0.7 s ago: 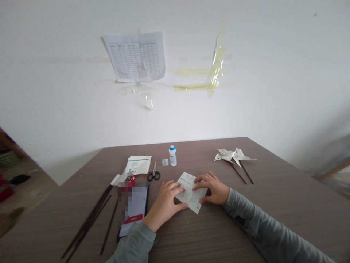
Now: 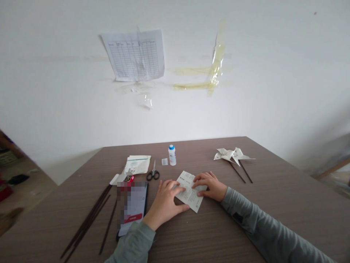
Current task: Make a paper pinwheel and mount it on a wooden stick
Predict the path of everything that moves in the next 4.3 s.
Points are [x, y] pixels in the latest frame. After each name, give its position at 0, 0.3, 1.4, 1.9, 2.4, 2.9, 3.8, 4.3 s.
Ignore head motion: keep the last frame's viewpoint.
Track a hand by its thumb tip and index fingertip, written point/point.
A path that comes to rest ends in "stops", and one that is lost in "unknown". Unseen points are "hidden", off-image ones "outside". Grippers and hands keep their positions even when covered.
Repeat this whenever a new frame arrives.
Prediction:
square sheet of printed paper: [190, 191] [191, 188] [189, 182] stops
left hand: [190, 209]/[186, 191] [187, 198]/[186, 191] [173, 189]/[179, 187] [174, 188]/[181, 185] [173, 186]/[181, 182] [174, 187]/[181, 185] [174, 187]/[180, 186] [181, 185]/[187, 179]
right hand: [198, 197]/[190, 190] [195, 205]/[190, 191] [198, 182]/[193, 175] [197, 183]/[194, 183] stops

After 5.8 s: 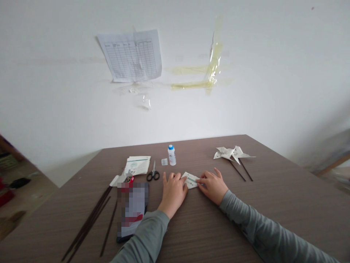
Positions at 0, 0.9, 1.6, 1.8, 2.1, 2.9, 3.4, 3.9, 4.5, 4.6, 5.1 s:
left hand: [182, 184]/[188, 179] [186, 185]/[188, 176] [189, 188]/[188, 175] stops
right hand: [199, 182]/[193, 185] [197, 182]/[195, 184] [196, 185]/[195, 178] [199, 185]/[198, 173] [203, 185]/[202, 173] [213, 185]/[207, 175] [200, 183]/[196, 175] [194, 188]/[193, 172] [208, 187]/[204, 173] [210, 187]/[205, 173] [202, 184]/[196, 176]

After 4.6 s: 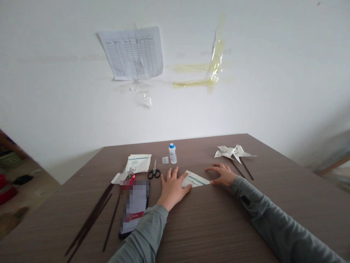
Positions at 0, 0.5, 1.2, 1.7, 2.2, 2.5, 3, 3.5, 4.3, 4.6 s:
left hand: [189, 186]/[187, 173] [189, 185]/[187, 173] [189, 185]/[187, 173] [189, 185]/[188, 173] [190, 185]/[188, 173] [189, 186]/[188, 172] [181, 188]/[184, 174] [172, 189]/[178, 176] [183, 187]/[190, 177] [184, 186]/[190, 178]
right hand: [211, 184]/[206, 170] [203, 181]/[197, 174] [199, 185]/[197, 171] [208, 183]/[203, 170] [192, 185]/[189, 175] stops

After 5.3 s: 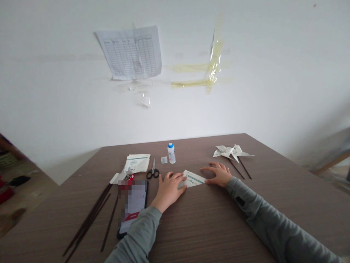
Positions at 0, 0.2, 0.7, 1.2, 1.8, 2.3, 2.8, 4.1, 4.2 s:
left hand: [183, 187]/[188, 179] [183, 187]/[188, 179] [183, 187]/[188, 179] [186, 186]/[188, 180] [185, 186]/[189, 178] [177, 188]/[183, 182] [169, 190]/[177, 184] [173, 185]/[178, 180] [173, 186]/[178, 182]
right hand: [204, 183]/[200, 170] [210, 182]/[204, 169] [211, 182]/[203, 168] [191, 186]/[188, 175] [192, 186]/[190, 174] [200, 184]/[195, 173] [208, 184]/[200, 173] [201, 177]/[197, 176] [202, 177]/[197, 176]

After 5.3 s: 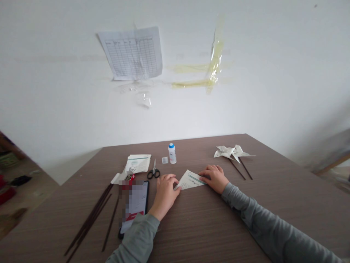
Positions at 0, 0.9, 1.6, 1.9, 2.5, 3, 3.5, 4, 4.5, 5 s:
square sheet of printed paper: [190, 180] [191, 178] [195, 188] [193, 188] [192, 187] [192, 187] [191, 185] [189, 183] stops
left hand: [177, 188]/[179, 187] [176, 188]/[182, 187] [180, 191]/[184, 189] [176, 190]/[184, 183] [188, 191]/[190, 178] [189, 193]/[185, 178] [187, 190]/[180, 176] [165, 178]/[164, 172] [148, 180]/[151, 180] [153, 180]/[156, 182]
right hand: [201, 178]/[197, 176] [201, 177]/[199, 177] [199, 184]/[200, 184] [200, 183]/[193, 179] [194, 186]/[184, 177] [197, 185]/[195, 171] [197, 185]/[193, 172] [198, 182]/[193, 171] [200, 177]/[196, 168] [201, 177]/[196, 169]

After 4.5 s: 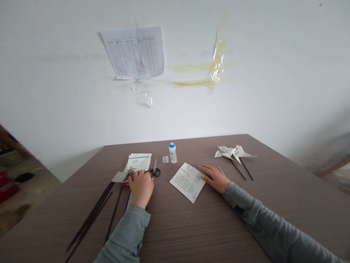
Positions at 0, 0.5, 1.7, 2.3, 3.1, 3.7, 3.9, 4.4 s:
black-handled scissors: [155, 169] [156, 169] [178, 177] [181, 178] [198, 175] [201, 170] stops
left hand: [148, 178]/[151, 178] [153, 178]/[156, 180] [178, 188]/[182, 189] [178, 187]/[177, 182] [176, 184]/[175, 183] [172, 184]/[173, 181] [170, 183]/[174, 183] [168, 179]/[174, 181]
right hand: [200, 176]/[196, 167] [201, 176]/[196, 168] [196, 182]/[191, 174] [192, 183]/[186, 179] [203, 178]/[201, 178] [206, 174]/[204, 175] [206, 174]/[203, 172] [207, 173]/[202, 169]

